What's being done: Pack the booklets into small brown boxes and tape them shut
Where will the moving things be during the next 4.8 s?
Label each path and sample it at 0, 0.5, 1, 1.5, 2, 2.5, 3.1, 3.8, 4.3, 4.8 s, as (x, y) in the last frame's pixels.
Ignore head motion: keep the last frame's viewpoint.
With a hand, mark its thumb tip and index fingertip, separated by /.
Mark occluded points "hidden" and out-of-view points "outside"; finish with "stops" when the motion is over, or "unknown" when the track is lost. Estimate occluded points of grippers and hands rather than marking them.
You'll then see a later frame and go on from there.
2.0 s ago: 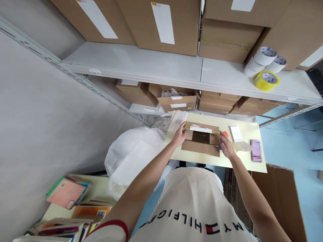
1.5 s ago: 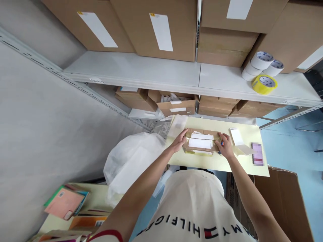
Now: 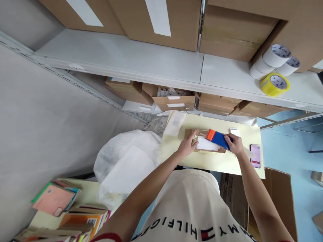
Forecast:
small brown cardboard box: (203, 143) (205, 145) (204, 146) (204, 146) (204, 146) (205, 145) (197, 144) (197, 142) (200, 142) (197, 147)
orange and blue tape dispenser: (219, 139) (219, 140) (218, 139) (216, 139) (217, 139) (217, 139) (226, 142) (229, 144) (227, 146) (227, 154)
left hand: (197, 143)/(196, 130) (197, 144)/(196, 130) (206, 134)/(204, 133) (204, 135)/(205, 137) (189, 135)/(191, 136) (203, 149)/(192, 127) (185, 150)/(189, 131) (210, 153)/(214, 140) (208, 148)/(204, 134) (182, 141)/(181, 134)
right hand: (223, 135)/(223, 139) (223, 134)/(226, 140) (221, 135)/(224, 139) (219, 136)/(223, 140) (219, 135)/(223, 139) (219, 135)/(223, 139) (227, 139)/(230, 142) (227, 143)/(232, 144) (226, 154)/(224, 151) (206, 155)/(211, 140)

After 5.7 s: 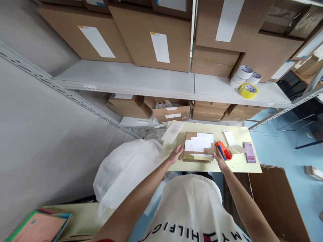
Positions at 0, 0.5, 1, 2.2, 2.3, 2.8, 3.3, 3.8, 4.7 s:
white wrapped booklet packet: (172, 132) (172, 132) (172, 132) (172, 132) (172, 132) (172, 132) (173, 131) (192, 130) (200, 146)
left hand: (185, 148)/(184, 145) (183, 146)/(182, 141) (186, 146)/(186, 145) (191, 158)/(189, 140) (191, 158)/(187, 140) (178, 141)/(175, 136) (166, 137)/(166, 134) (177, 130)/(177, 127) (186, 141)/(181, 135)
right hand: (213, 152)/(214, 147) (211, 152)/(216, 143) (205, 154)/(201, 154) (215, 160)/(218, 140) (214, 160)/(218, 140) (209, 157)/(218, 143) (209, 159)/(218, 146) (210, 158)/(220, 144) (220, 150)/(224, 142)

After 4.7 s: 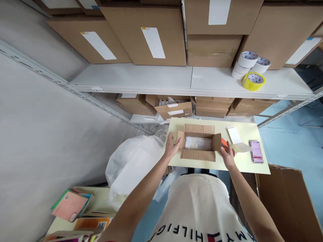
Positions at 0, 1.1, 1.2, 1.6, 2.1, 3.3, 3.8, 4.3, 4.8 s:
orange and blue tape dispenser: (226, 145) (226, 145) (226, 145) (226, 145) (223, 145) (207, 137) (207, 138) stops
left hand: (183, 139)/(178, 132) (183, 144)/(181, 135) (183, 144)/(184, 135) (191, 147)/(192, 135) (196, 151)/(198, 138) (199, 135)/(199, 137) (196, 134)/(198, 137) (182, 138)/(183, 141) (192, 143)/(185, 134)
right hand: (219, 148)/(225, 140) (212, 147)/(210, 140) (212, 148)/(210, 140) (212, 144)/(210, 138) (222, 149)/(225, 143) (211, 132)/(209, 136) (210, 132)/(209, 137) (206, 136)/(210, 135) (206, 136)/(209, 135)

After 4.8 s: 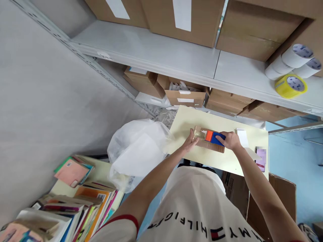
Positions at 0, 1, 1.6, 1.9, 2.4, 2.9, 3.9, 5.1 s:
small brown cardboard box: (208, 140) (205, 133) (204, 134) (205, 135) (203, 137) (198, 140) stops
orange and blue tape dispenser: (216, 138) (227, 141) (228, 141) (229, 147) (229, 152) (229, 152) (229, 158) (212, 163)
left hand: (199, 139)/(192, 127) (218, 149)/(220, 132) (219, 149)/(222, 139) (196, 138)/(188, 126) (191, 139)/(190, 132) (187, 131)/(185, 126) (234, 148)/(227, 149) (206, 144)/(205, 142)
right hand: (217, 136)/(219, 135) (229, 140)/(227, 138) (224, 141)/(226, 141) (227, 153)/(227, 146) (213, 144)/(215, 138) (212, 144)/(212, 140) (233, 160)/(226, 160) (214, 162)/(206, 168)

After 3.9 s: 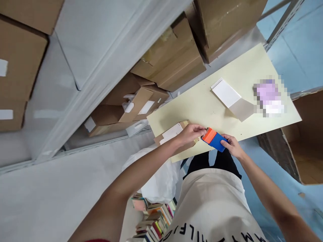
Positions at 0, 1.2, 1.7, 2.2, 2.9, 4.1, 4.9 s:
small brown cardboard box: (174, 138) (174, 138) (175, 145) (178, 127) (177, 132) (177, 124) (166, 128)
orange and blue tape dispenser: (214, 140) (205, 153) (201, 156) (191, 111) (199, 123) hidden (191, 119)
left hand: (207, 131)/(206, 131) (191, 134)/(189, 132) (179, 154)/(187, 144) (177, 118)/(173, 110) (173, 130)/(164, 120) (178, 123)/(167, 105) (177, 128)/(169, 113)
right hand: (219, 140)/(216, 141) (207, 149)/(205, 158) (203, 150)/(200, 159) (195, 114)/(192, 102) (202, 130)/(200, 115) unknown

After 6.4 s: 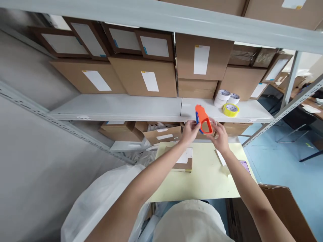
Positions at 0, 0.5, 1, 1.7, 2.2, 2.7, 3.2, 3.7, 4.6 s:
small brown cardboard box: (182, 159) (182, 159) (179, 160) (190, 175) (189, 175) (183, 173) stops
orange and blue tape dispenser: (203, 120) (204, 107) stops
white paper label strip: (222, 159) (222, 159) (222, 159) (222, 159) (222, 159) (226, 155) (226, 156) (222, 149) (220, 152)
left hand: (201, 124)/(198, 124) (198, 111)/(198, 111) (167, 165)/(165, 167) (177, 176)/(174, 173) (187, 173)/(186, 166) (222, 162)/(222, 157) (219, 153)/(222, 152) (222, 152)/(222, 155) (219, 144)/(218, 146)
right hand: (207, 135)/(210, 125) (204, 117)/(209, 108) (191, 178)/(192, 164) (197, 173)/(203, 172) (235, 180)/(243, 176) (230, 156)/(232, 153) (229, 151)/(229, 156) (227, 148)/(226, 147) (222, 151)/(222, 152)

